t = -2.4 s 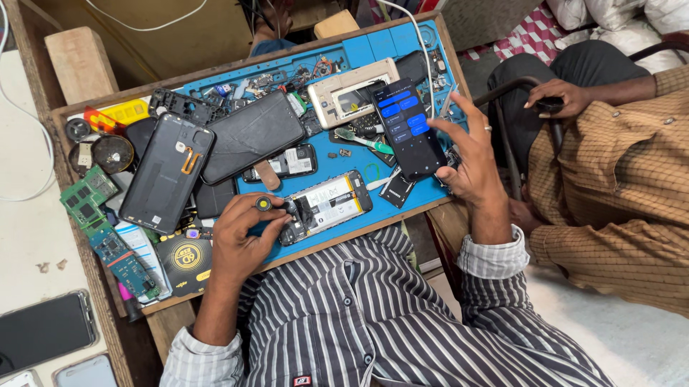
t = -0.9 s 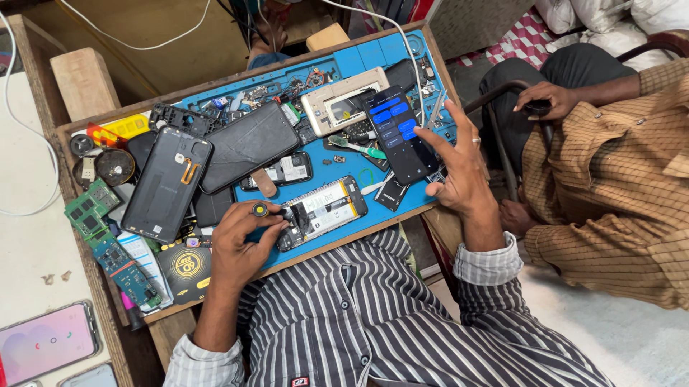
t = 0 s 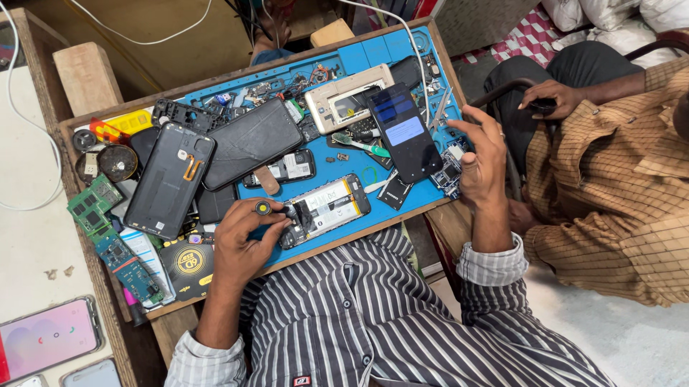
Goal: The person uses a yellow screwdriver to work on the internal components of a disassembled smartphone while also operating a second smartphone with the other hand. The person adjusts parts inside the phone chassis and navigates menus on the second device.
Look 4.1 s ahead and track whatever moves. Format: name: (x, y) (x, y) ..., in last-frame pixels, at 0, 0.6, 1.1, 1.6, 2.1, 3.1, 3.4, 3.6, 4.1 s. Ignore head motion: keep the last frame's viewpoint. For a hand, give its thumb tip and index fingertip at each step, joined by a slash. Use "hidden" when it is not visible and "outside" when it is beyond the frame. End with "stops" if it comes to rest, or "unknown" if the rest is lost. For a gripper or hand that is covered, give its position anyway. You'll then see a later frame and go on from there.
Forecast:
right hand: (470, 158)/(452, 121) (439, 184)/(427, 128) (461, 171)/(449, 113) (444, 177)/(431, 127) (442, 186)/(431, 124) (441, 169)/(437, 113) (401, 152)/(402, 86) (394, 148)/(398, 85) (404, 144)/(403, 82)

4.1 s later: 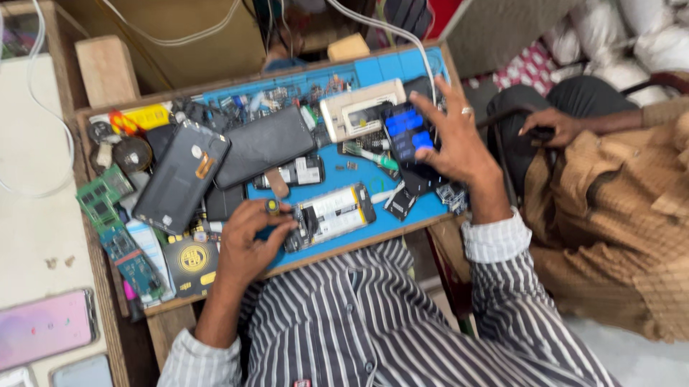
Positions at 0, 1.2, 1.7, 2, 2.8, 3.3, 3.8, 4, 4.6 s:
right hand: (414, 154)/(415, 95) (466, 169)/(458, 127) (466, 172)/(456, 130) (463, 180)/(450, 133) (441, 193)/(434, 136) (440, 195)/(432, 137) (446, 192)/(435, 136) (448, 190)/(436, 137) (453, 191)/(438, 135)

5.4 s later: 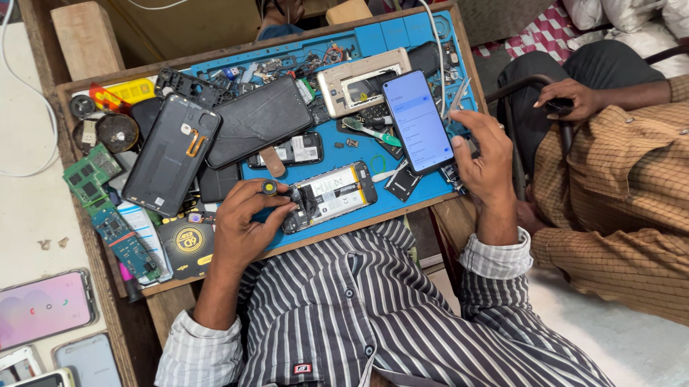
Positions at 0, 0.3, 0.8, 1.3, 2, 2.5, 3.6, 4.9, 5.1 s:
right hand: (455, 136)/(456, 113) (477, 135)/(464, 123) (471, 113)/(439, 89) (465, 141)/(449, 136) (458, 136)/(443, 114) (467, 142)/(451, 131) (459, 141)/(444, 129) (462, 157)/(450, 105) (450, 154)/(445, 108)

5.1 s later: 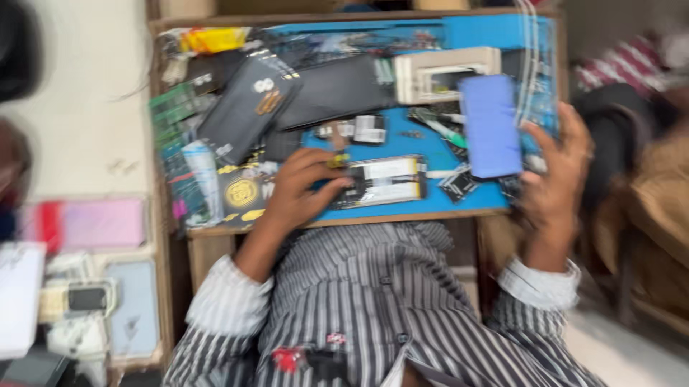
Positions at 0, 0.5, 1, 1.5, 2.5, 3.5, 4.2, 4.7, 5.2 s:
yellow screwdriver: (339, 162) (321, 151) (348, 160) (338, 156) (357, 161) stops
left hand: (347, 186)/(342, 176) (320, 182)/(313, 172) (333, 205)/(326, 193) (317, 217)/(311, 202) (365, 187)/(357, 177) stops
right hand: (525, 173)/(525, 126) (420, 191)/(412, 138) (180, 304)/(136, 274) (112, 327)/(48, 262) (540, 164)/(535, 146) (536, 171)/(523, 151) (510, 194)/(520, 146) (528, 204)/(528, 168) (538, 184)/(540, 145)

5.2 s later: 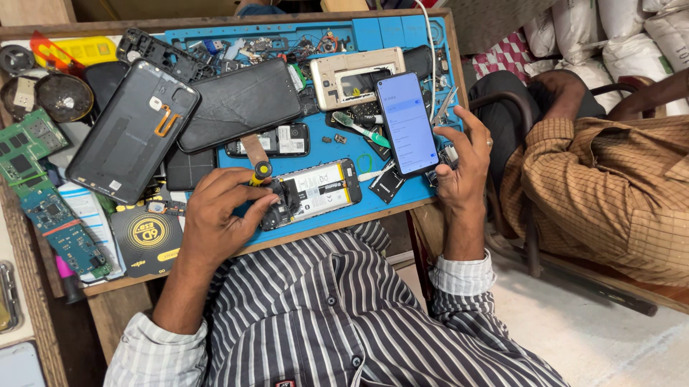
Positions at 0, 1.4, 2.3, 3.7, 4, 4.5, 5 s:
right hand: (441, 169)/(437, 130) (443, 183)/(427, 137) (418, 195)/(414, 134) (402, 183)/(403, 128) (432, 158)/(434, 122) (454, 151)/(447, 142) (456, 146)/(446, 140)

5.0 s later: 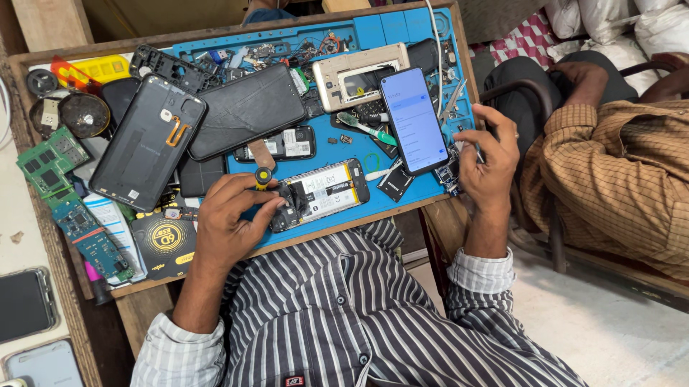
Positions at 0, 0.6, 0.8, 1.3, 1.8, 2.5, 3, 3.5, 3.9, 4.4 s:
right hand: (470, 140)/(459, 134) (458, 139)/(448, 128) (458, 139)/(448, 125) (458, 141)/(447, 128) (418, 173)/(422, 136) (427, 184)/(437, 117) (423, 182)/(432, 120) (441, 175)/(450, 110) (465, 143)/(455, 132) (444, 150)/(432, 132)

